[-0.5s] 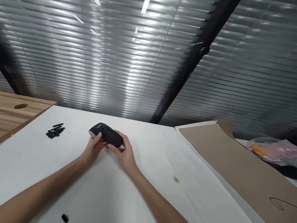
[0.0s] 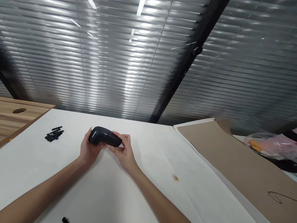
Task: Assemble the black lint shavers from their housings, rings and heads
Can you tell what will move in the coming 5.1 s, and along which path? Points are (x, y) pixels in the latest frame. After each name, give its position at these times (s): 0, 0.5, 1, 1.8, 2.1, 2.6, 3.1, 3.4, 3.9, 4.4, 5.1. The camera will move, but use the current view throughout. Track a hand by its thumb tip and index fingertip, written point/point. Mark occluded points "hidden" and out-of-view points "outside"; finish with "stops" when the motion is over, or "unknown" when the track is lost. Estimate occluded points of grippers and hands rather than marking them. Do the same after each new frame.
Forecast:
black lint shaver: (105, 136) (105, 143) (103, 143) (100, 145) (101, 147) (100, 142) (103, 142) (105, 142) (108, 145) (110, 146) (111, 141)
black battery cover: (115, 140) (115, 146) (116, 146) (123, 140) (126, 141) (120, 144) (119, 144) (116, 145) (119, 150) (121, 149) hidden
left hand: (94, 127)/(101, 133) (96, 128)/(98, 135) (94, 130)/(98, 135) (90, 132)/(95, 135) (90, 131)/(96, 137) (89, 131)/(97, 134) (93, 130)/(100, 134) (94, 129)/(101, 134) (99, 130)/(105, 138) (99, 129)/(104, 139) (108, 134)/(109, 138)
right hand: (108, 146)/(112, 133) (110, 140)/(111, 145) (107, 144)/(112, 150) (119, 137)/(118, 137) (126, 133)/(123, 137) (113, 144)/(114, 141) (112, 140)/(113, 139) (114, 138)/(108, 138) (115, 144)/(112, 147) (115, 145)/(117, 145) (115, 143)/(115, 137)

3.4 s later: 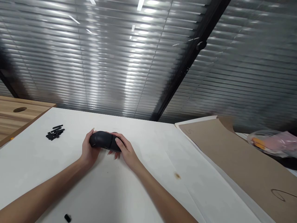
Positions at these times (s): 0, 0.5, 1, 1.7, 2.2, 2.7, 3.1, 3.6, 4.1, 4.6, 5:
black lint shaver: (106, 141) (109, 144) (111, 144) (112, 139) (109, 140) (109, 141) (109, 141) stops
black battery cover: (117, 143) (120, 148) (122, 147) hidden hidden hidden hidden hidden hidden hidden hidden
left hand: (95, 128)/(102, 133) (100, 129)/(106, 136) (99, 128)/(105, 138) (109, 132)/(110, 137) (113, 142)/(107, 127) (114, 145)/(113, 135) (114, 143)/(114, 136) (116, 144)/(114, 136) stops
right hand: (115, 137)/(109, 136) (116, 142)/(113, 146) (116, 143)/(118, 143) (116, 141)/(116, 135) (109, 150)/(111, 135) (108, 152)/(110, 131) (108, 151)/(111, 136) (108, 153)/(110, 132) (107, 152)/(110, 132) (106, 153)/(113, 136) (108, 150)/(111, 133)

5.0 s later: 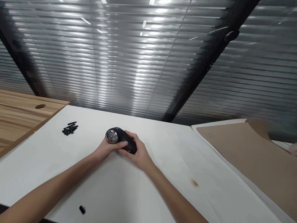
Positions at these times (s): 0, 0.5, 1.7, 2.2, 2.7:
left hand: (128, 142)/(125, 136) (130, 142)/(129, 135) (129, 142)/(128, 135) (128, 143)/(127, 136) (121, 134)/(124, 137)

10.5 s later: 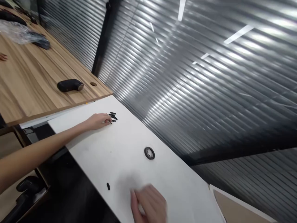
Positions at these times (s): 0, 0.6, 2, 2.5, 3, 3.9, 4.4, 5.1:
black lint shaver: hidden hidden hidden hidden (120, 162) (147, 146) (148, 150) (148, 171)
small black strip: hidden (106, 121) (113, 121) (109, 120) (139, 158) (147, 164) (146, 165) hidden
left hand: (109, 122)/(111, 123) (100, 105)/(101, 108) (28, 182)/(33, 174) unknown
right hand: (124, 193)/(127, 191) (107, 125)/(106, 122) (114, 123)/(112, 124) (109, 122)/(109, 124) (141, 161)/(135, 157) (152, 165)/(149, 163) (151, 167)/(148, 167) (154, 170)/(156, 177)

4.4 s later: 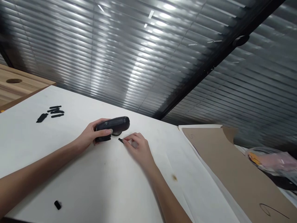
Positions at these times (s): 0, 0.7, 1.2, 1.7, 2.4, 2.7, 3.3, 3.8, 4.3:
black lint shaver: (111, 127) (117, 148) (109, 130) (104, 126) (96, 132) (101, 134) (109, 137) stops
black battery cover: hidden (133, 146) (143, 142) (136, 137) stops
small black strip: (121, 141) hidden hidden (122, 140) (117, 146) (113, 152) (121, 139) (122, 137) hidden
left hand: (112, 130)/(112, 125) (111, 153)/(120, 139) (109, 139)/(102, 119) (97, 119)/(101, 113) (101, 113)/(109, 119) (103, 117)/(110, 124) (110, 134)/(108, 119) (110, 136)/(109, 125) (109, 133)/(107, 123)
right hand: (125, 140)/(123, 141) (120, 143)/(128, 147) (132, 132)/(129, 136) (133, 133)/(132, 132) (119, 145)/(117, 150) (114, 153)/(115, 156) (121, 141)/(120, 141) (124, 140)/(123, 139) (122, 142)/(118, 138)

